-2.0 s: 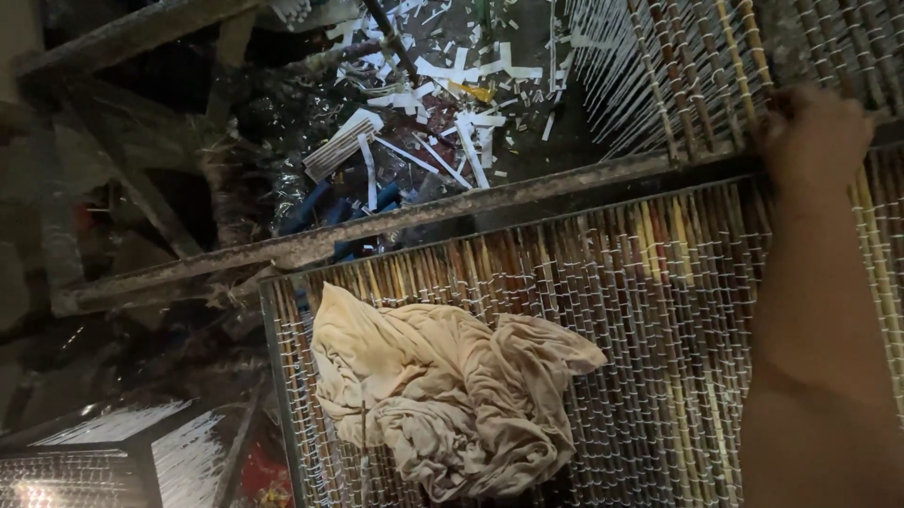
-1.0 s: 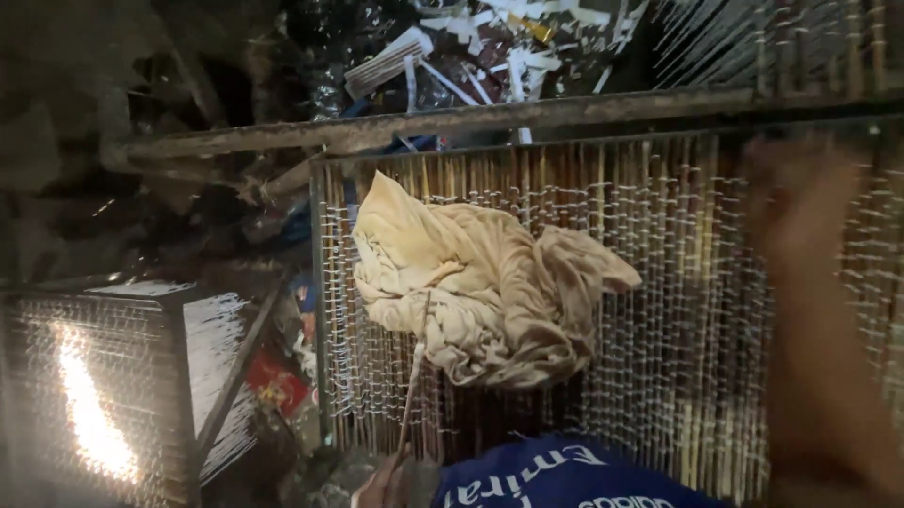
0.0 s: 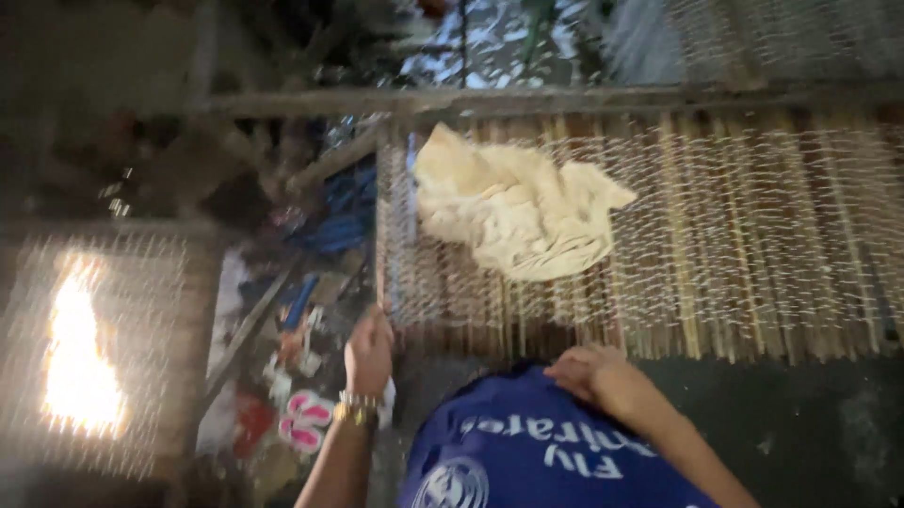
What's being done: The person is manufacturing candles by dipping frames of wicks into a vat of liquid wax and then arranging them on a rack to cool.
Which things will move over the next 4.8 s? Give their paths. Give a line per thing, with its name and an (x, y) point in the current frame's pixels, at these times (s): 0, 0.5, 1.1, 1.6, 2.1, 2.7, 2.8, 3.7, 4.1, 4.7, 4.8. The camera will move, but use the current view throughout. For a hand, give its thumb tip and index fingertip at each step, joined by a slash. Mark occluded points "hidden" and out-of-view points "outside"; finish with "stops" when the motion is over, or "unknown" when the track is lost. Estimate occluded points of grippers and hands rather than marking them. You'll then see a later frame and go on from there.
thin wooden stick with white wax lump: (379, 279) (313, 382) (311, 453) (344, 385) (385, 300) hidden hidden (644, 279) (663, 278) (680, 283) (682, 283)
left hand: (376, 311)/(383, 346) (349, 407)/(361, 423) (337, 442)/(358, 441) (342, 433)/(336, 422) (404, 292)/(427, 339) (594, 351)/(591, 316) (595, 346)/(589, 316) (683, 333)/(662, 322) (710, 327)/(668, 321) (723, 337)/(688, 328) (722, 339)/(691, 329)
right hand: (554, 379)/(547, 381) (546, 382)/(532, 377) (580, 371)/(569, 363) (612, 409)/(601, 390) outside outside outside outside outside outside outside

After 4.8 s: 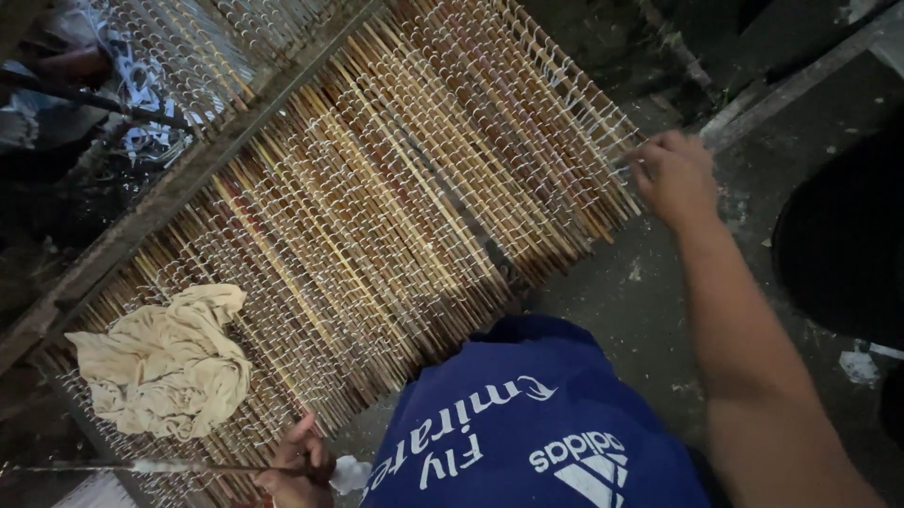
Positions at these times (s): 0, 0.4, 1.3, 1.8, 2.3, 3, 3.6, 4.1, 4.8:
thin wooden stick with white wax lump: (184, 467) (192, 476) (201, 489) (218, 483) (486, 163) (572, 113) (584, 99) (572, 98) (562, 454)
bunch of three bamboo rods with white wicks: (568, 78) (562, 69) (555, 69) (558, 75) (563, 68) (576, 39) outside outside hidden
left hand: (259, 480)/(307, 416) (264, 486)/(311, 419) (264, 499)/(314, 428) (306, 474)/(323, 433) (502, 227)/(524, 216) (586, 168)/(600, 157) (593, 163)/(608, 155) (603, 173)/(616, 181) outside/(576, 497)
right hand: (631, 165)/(629, 158) (609, 154)/(610, 152) (612, 148)/(626, 153) (617, 148)/(624, 145) (612, 158)/(623, 152) (613, 163)/(623, 157) (745, 79)/(754, 71) outside outside

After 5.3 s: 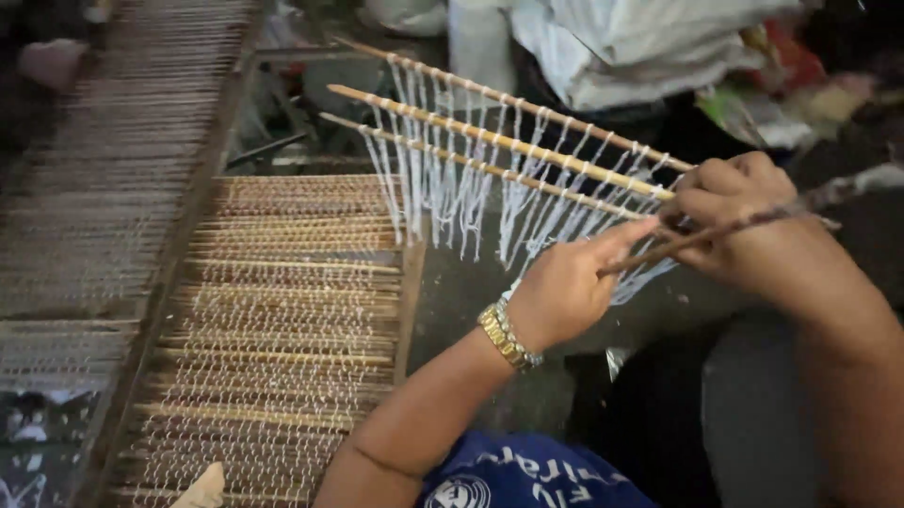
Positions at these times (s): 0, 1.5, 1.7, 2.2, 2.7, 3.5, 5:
thin wooden stick with white wax lump: (734, 229) outside outside outside outside outside outside
bunch of three bamboo rods with white wicks: (523, 147) (785, 361) (799, 346) (780, 357) (703, 388) (722, 409) (735, 408)
left hand: (610, 269)/(652, 217) outside outside outside (870, 481)/(865, 498) (861, 475)/(863, 502) (767, 370)/(763, 392)
right hand: (659, 238)/(669, 222) outside outside outside outside outside outside

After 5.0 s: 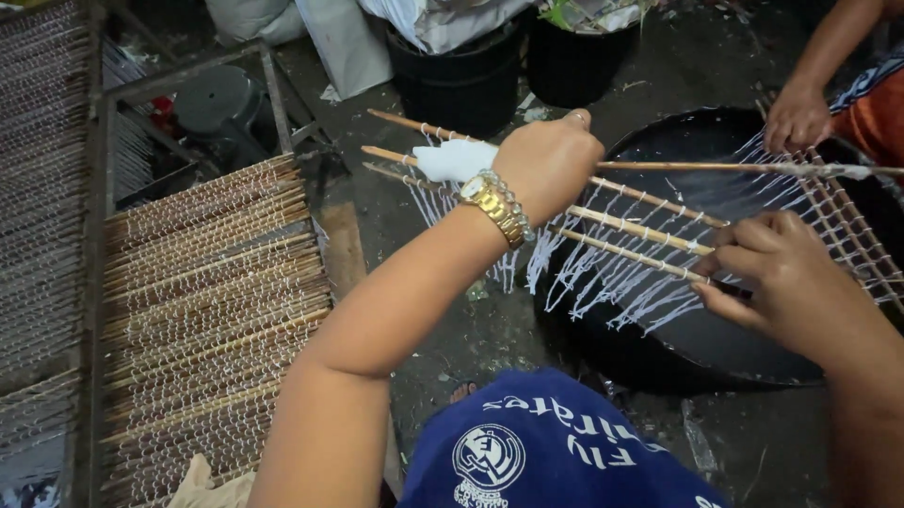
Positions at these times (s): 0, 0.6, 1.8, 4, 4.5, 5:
thin wooden stick with white wax lump: (685, 167) (668, 161) (338, 118) (568, 85) (622, 97) (660, 126)
bunch of three bamboo rods with white wicks: (572, 209) (577, 199) (568, 188) hidden hidden hidden
left hand: (568, 162)/(571, 179) (574, 174)/(575, 170) (395, 131)/(405, 118) (490, 173)/(520, 136) (518, 180)/(552, 144) (551, 193)/(585, 150)
right hand: (702, 298)/(705, 276) (708, 291)/(710, 274) (739, 288)/(743, 274) unknown

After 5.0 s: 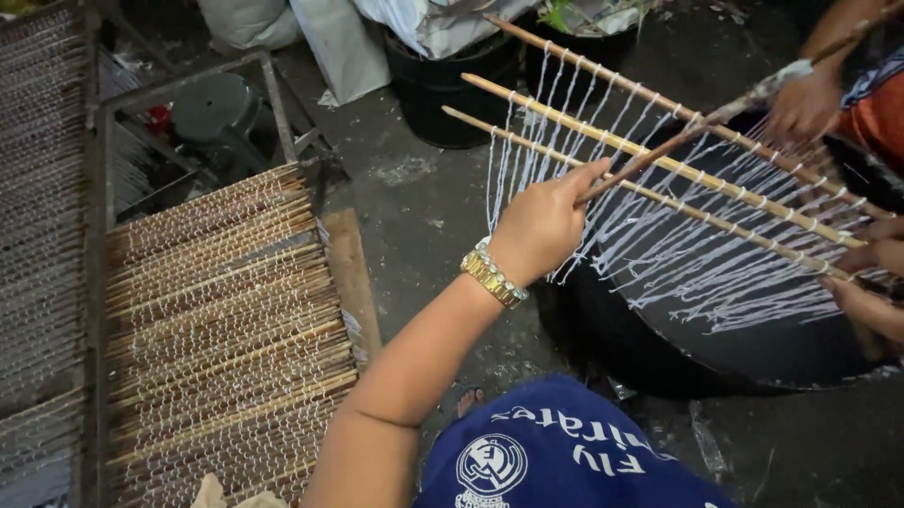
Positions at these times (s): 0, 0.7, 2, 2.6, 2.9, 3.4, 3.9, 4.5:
thin wooden stick with white wax lump: (685, 137) (647, 172) (577, 247) (581, 267) (556, 304) (610, 269) (563, 254) (776, 161)
bunch of three bamboo rods with white wicks: hidden (680, 142) (731, 118) (729, 122) (729, 121) (732, 120) (725, 148) (723, 235)
left hand: (572, 205)/(607, 161) (549, 256)/(572, 225) (527, 299)/(535, 270) (550, 291)/(549, 295) (517, 327)/(522, 326) (570, 298)/(573, 280) (520, 298)/(514, 301) (683, 138)/(691, 158)

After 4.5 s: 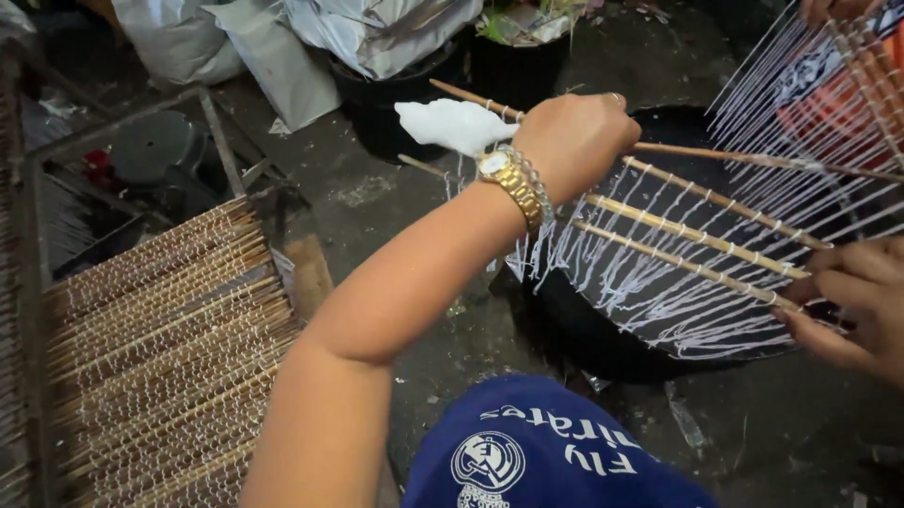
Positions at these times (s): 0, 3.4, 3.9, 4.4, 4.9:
thin wooden stick with white wax lump: (685, 151) (653, 91) (427, 236) (444, 287) (507, 272)
bunch of three bamboo rods with white wicks: (657, 223) hidden (701, 197) (648, 246) (731, 178)
left hand: (601, 137)/(612, 155) (624, 140)/(655, 98) (443, 257)/(448, 246) (468, 309)/(474, 299) (513, 304)/(519, 294)

